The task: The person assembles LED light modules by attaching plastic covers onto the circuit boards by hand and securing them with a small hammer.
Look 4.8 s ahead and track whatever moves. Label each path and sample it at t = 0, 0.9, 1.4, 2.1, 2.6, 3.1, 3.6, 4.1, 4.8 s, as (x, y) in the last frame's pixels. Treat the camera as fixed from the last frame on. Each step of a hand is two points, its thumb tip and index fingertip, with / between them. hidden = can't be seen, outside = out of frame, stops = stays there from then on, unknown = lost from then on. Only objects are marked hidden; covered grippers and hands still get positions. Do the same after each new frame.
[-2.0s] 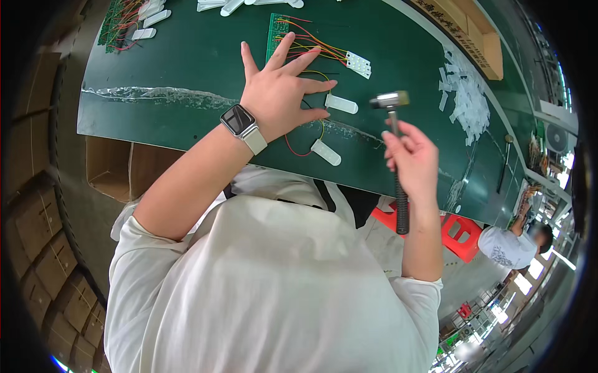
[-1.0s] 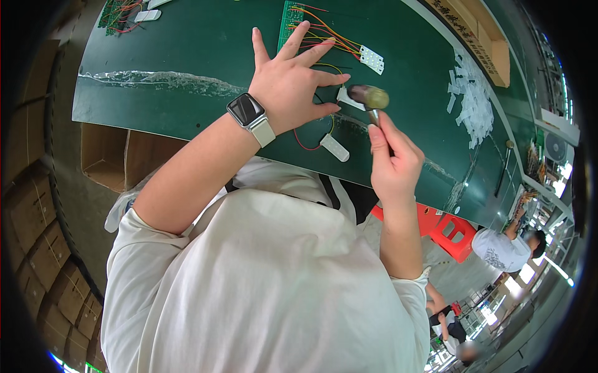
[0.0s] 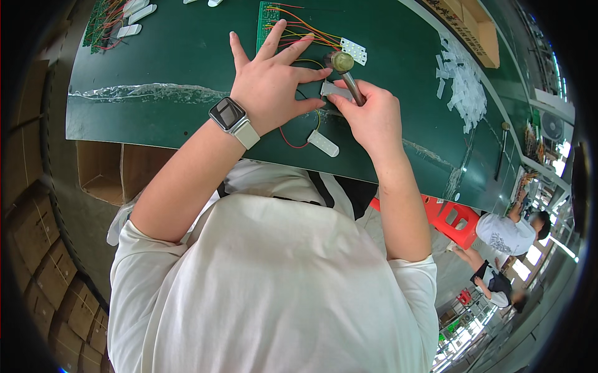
small hammer with black handle: (356, 91) (355, 89) (357, 94) (352, 94) (371, 93) (359, 110) (370, 111) (372, 114) (380, 126)
left hand: (313, 102)/(322, 72) (314, 102)/(323, 72) (314, 102)/(320, 74) (315, 96)/(316, 69) (316, 98)/(323, 70) (315, 101)/(325, 70) (314, 100)/(324, 70) (311, 101)/(322, 72) (281, 89)/(286, 67)
right hand: (332, 96)/(337, 90) (332, 101)/(339, 91) (336, 101)/(342, 92) (333, 98)/(341, 91) (351, 89)/(357, 91) (356, 115)/(354, 112) (366, 115)/(369, 99) (362, 119)/(366, 104) (369, 134)/(376, 120)

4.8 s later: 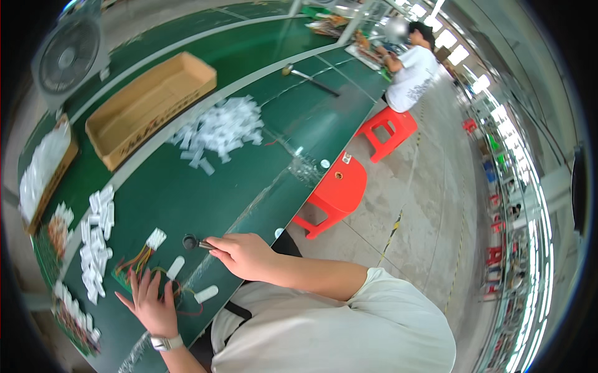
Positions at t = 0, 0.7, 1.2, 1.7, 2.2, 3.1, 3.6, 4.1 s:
small hammer with black handle: (207, 246) (251, 176) (242, 178) stops
green circuit board with wired LED strips: (125, 279) (125, 279) (125, 279) (121, 278) (141, 290) (142, 293) (127, 278) (128, 280)
white plastic housing: hidden hidden (114, 197) (134, 198) (184, 227) (166, 244) stops
left hand: (168, 287)/(156, 276) (212, 282)/(179, 248) (184, 308)/(177, 297) (153, 284)/(143, 270) (148, 250)/(144, 250) (152, 255)/(148, 256) (154, 254)/(151, 254) (158, 258)/(154, 258)
right hand: (214, 253)/(208, 240) (243, 174)/(237, 163) (129, 204)/(116, 204) (135, 207)/(132, 197) (187, 229)/(177, 219) (175, 245)/(166, 243) stops

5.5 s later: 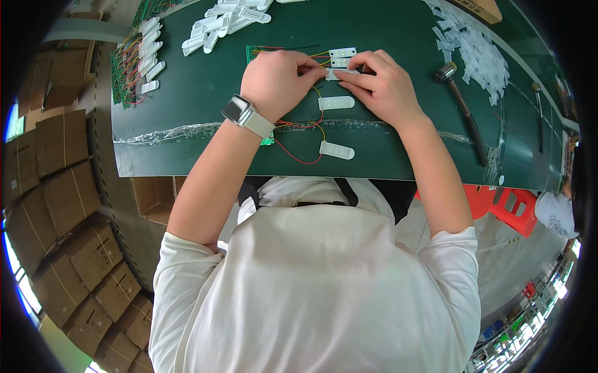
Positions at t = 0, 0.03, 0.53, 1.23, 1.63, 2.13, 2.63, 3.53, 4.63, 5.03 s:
green circuit board with wired LED strips: (266, 136) (266, 135) (266, 126) (261, 51) (258, 44) (256, 49) (253, 50) (254, 56) stops
translucent plastic cover: hidden hidden hidden hidden hidden hidden hidden (440, 45) (402, 55) (389, 66)
left hand: (315, 74)/(308, 66) (314, 75)/(307, 67) (312, 77)/(316, 60) (319, 84)/(320, 61) (317, 86)/(318, 60) (320, 90)/(321, 59) (319, 90)/(319, 59) (313, 95)/(315, 62) unknown
right hand: (343, 83)/(338, 75) (343, 83)/(338, 74) (338, 83)/(329, 74) (341, 81)/(328, 74) (341, 81)/(329, 73) (340, 81)/(331, 73) (338, 81)/(332, 73) (433, 47)/(438, 38) (399, 61)/(398, 50) (389, 72)/(381, 53)

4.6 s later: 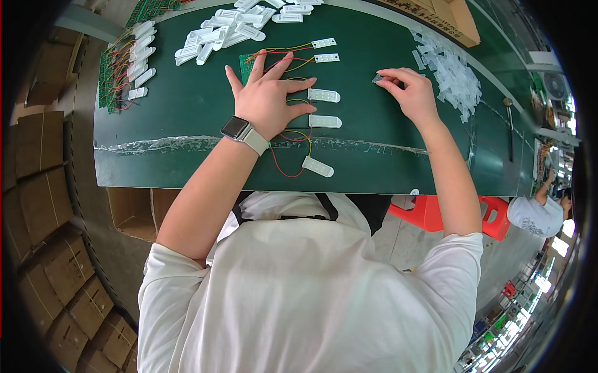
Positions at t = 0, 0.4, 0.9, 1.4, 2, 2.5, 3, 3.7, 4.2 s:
small hammer with black handle: (438, 129) (438, 129) (438, 129) (438, 129) (437, 132) (388, 139) (376, 123) (417, 125) (436, 143)
translucent plastic cover: (382, 79) (370, 90) (318, 95) (312, 94) (322, 99) stops
right hand: (380, 85)/(380, 74) (370, 95)/(365, 77) (325, 100)/(320, 83) (321, 99)/(318, 88) (430, 132)/(441, 126) (393, 152)/(392, 147) (371, 137)/(376, 124) (417, 141)/(423, 132) (444, 135)/(449, 127)

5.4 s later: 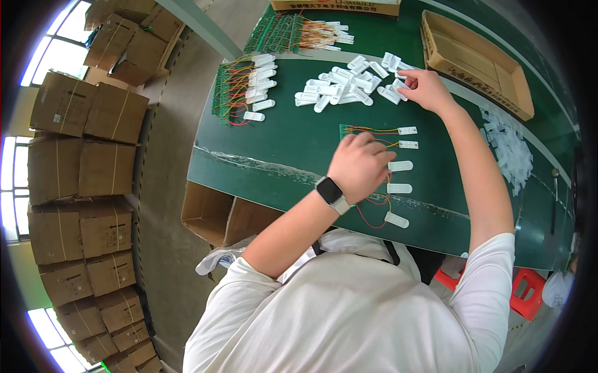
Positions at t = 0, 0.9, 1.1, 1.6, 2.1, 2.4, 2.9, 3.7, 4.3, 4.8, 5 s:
green circuit board with wired LED strips: (346, 135) (343, 172) (344, 173) (346, 176) (345, 173) (346, 170) (348, 166) (347, 168) stops
white plastic housing: (402, 86) (423, 153) (408, 148) (401, 146) (403, 151) (403, 144) (421, 142) (420, 147) (419, 151) (419, 151) (421, 144)
left hand: (385, 171)/(391, 157) (380, 140)/(375, 137) (381, 143)/(376, 140) (378, 136)/(374, 131) (371, 140)/(368, 135) (369, 136)/(368, 134) (366, 130)/(366, 129) (365, 139)/(365, 135) (388, 139)/(392, 128) (395, 142)/(395, 137) (393, 134)/(391, 129)
right hand: (400, 93)/(396, 75) (424, 161)/(425, 148) (411, 155)/(411, 140) (404, 154)/(403, 142) (408, 159)/(407, 142) (409, 151)/(408, 137) (412, 150)/(418, 130) (408, 141)/(403, 130) (415, 143)/(408, 140) (423, 143)/(414, 134) (430, 144)/(419, 134)

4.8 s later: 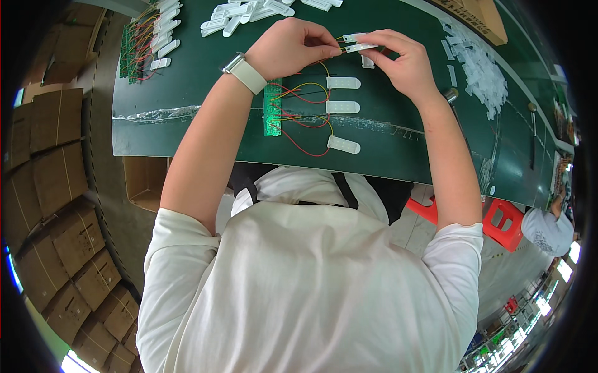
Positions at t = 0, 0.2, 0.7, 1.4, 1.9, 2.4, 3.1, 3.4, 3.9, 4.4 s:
green circuit board with wired LED strips: (273, 95) (275, 93) (273, 95) (270, 98) (269, 97) (270, 98) (269, 98) (272, 116) (271, 110) (273, 117)
white plastic housing: (367, 61) (369, 56) (363, 63) (353, 60) (354, 59) (350, 58) (349, 61) (346, 60) stops
left hand: (334, 54)/(333, 50) (329, 45)/(327, 41) (331, 55)/(327, 51) (330, 66)/(321, 61) (329, 59)/(321, 56) (330, 56)/(321, 53) (327, 53)/(318, 51) (323, 48)/(323, 37) (322, 64)/(327, 50) (326, 66)/(329, 48)
right hand: (371, 54)/(357, 43) (382, 57)/(366, 45) (365, 71)/(365, 53) (351, 68)/(351, 52) (355, 66)/(353, 50) (356, 68)/(352, 61) (356, 71)/(348, 63) (356, 71)/(347, 62) (356, 70)/(342, 63) (354, 68)/(340, 62)

